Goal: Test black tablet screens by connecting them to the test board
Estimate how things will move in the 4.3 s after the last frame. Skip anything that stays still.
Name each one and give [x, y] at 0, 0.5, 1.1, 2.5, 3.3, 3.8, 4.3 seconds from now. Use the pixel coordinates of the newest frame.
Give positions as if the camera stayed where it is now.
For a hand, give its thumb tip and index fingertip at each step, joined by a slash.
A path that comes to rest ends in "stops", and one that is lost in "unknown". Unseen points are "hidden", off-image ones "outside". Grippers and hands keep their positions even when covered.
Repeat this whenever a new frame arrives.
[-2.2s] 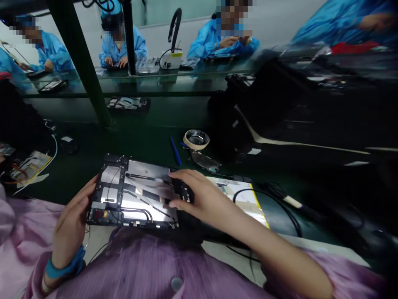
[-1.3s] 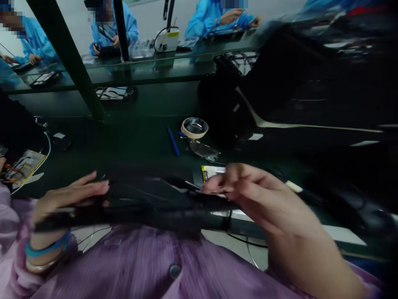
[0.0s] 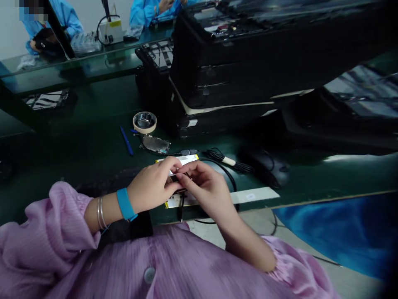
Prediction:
left hand: [176, 183]/[178, 168] [155, 178]/[156, 184] [155, 178]/[155, 186] [189, 194]/[182, 195] [163, 182]/[165, 185] [166, 185]/[164, 186] [155, 191]/[159, 168]
right hand: [178, 174]/[179, 174] [174, 181]/[169, 177] [175, 182]/[168, 177] [191, 179]/[189, 190] [179, 187]/[168, 181] [179, 188]/[168, 182] [182, 168]/[174, 160]

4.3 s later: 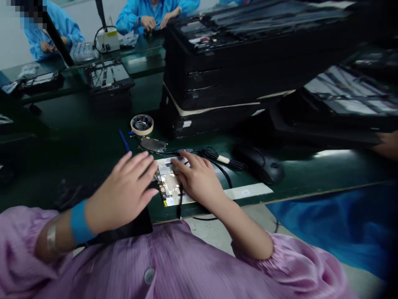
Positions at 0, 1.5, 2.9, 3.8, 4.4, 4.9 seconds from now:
left hand: [153, 188]/[156, 167] [40, 234]/[49, 213] [51, 219]/[47, 201] [114, 225]/[122, 208] [102, 227]/[112, 210] [108, 213]/[120, 197]
right hand: [179, 168]/[172, 160] [158, 194]/[151, 190] [178, 172]/[172, 164] [177, 172]/[173, 163] [177, 173]/[173, 164] [178, 169]/[171, 161]

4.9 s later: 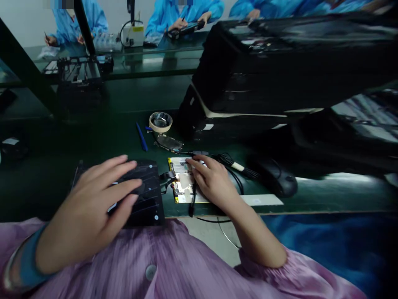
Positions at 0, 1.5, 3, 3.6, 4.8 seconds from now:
black tablet screen with ribbon cables: [118, 194] [118, 194] [109, 191] [119, 195] [119, 195]
left hand: [135, 197]/[145, 184] [106, 77]/[104, 82] [64, 182]/[73, 186] [169, 173]/[171, 171] [164, 172]/[169, 170]
right hand: [195, 170]/[187, 162] [192, 170]/[187, 161] [169, 223]/[155, 205] [193, 171]/[187, 161] [181, 172]/[174, 166]

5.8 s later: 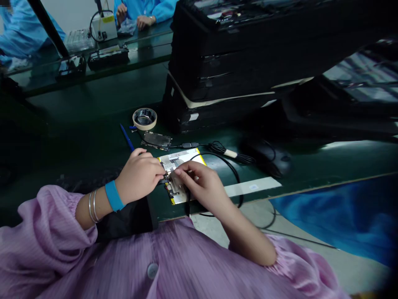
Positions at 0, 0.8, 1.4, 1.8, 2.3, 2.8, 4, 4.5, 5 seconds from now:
left hand: [162, 175]/[163, 178] [160, 177]/[161, 181] [161, 179]/[163, 177] [160, 178]/[163, 176] [160, 176]/[163, 175] [161, 177]/[162, 174] [96, 220]/[102, 209] [111, 225]/[120, 207] [116, 215]/[126, 197]
right hand: [175, 170]/[176, 176] [175, 174]/[174, 177] [177, 175]/[175, 178] [180, 180]/[166, 178] [177, 181]/[163, 177] [187, 164]/[176, 157] stops

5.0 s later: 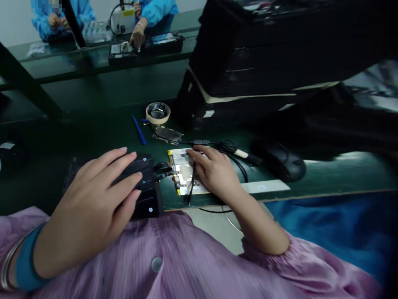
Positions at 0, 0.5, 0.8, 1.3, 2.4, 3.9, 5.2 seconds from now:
left hand: [133, 191]/[141, 178] [173, 164]/[175, 168] [165, 164]/[172, 164] [163, 164]/[171, 161] [183, 164]/[186, 164] [171, 165]/[172, 174] [171, 166]/[169, 176]
right hand: [197, 159]/[187, 151] [198, 159]/[188, 150] [184, 167]/[177, 163] [175, 161]/[171, 161] [190, 160]/[189, 166] [188, 173]/[182, 169] [205, 163]/[193, 150]

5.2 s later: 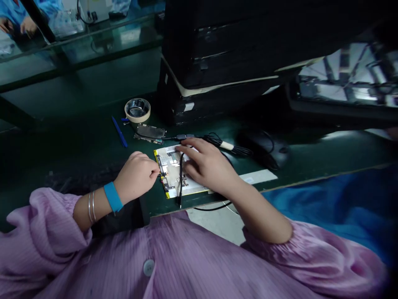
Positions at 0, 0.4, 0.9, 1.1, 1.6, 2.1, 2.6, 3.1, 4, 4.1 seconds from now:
left hand: [154, 169]/[152, 181] [153, 170]/[154, 180] [161, 172]/[159, 165] [137, 164]/[134, 146] [67, 214]/[74, 198] [119, 216]/[124, 196] [84, 221]/[89, 201] [17, 228]/[29, 205] [31, 223]/[39, 202] [32, 220]/[40, 202]
right hand: [188, 161]/[176, 149] [186, 162]/[175, 151] [186, 162]/[174, 151] [184, 162]/[174, 152] [182, 163]/[175, 152] [182, 162]/[174, 151] [182, 163]/[175, 152] [177, 168]/[168, 153] [176, 161]/[167, 157] [183, 157]/[175, 151]

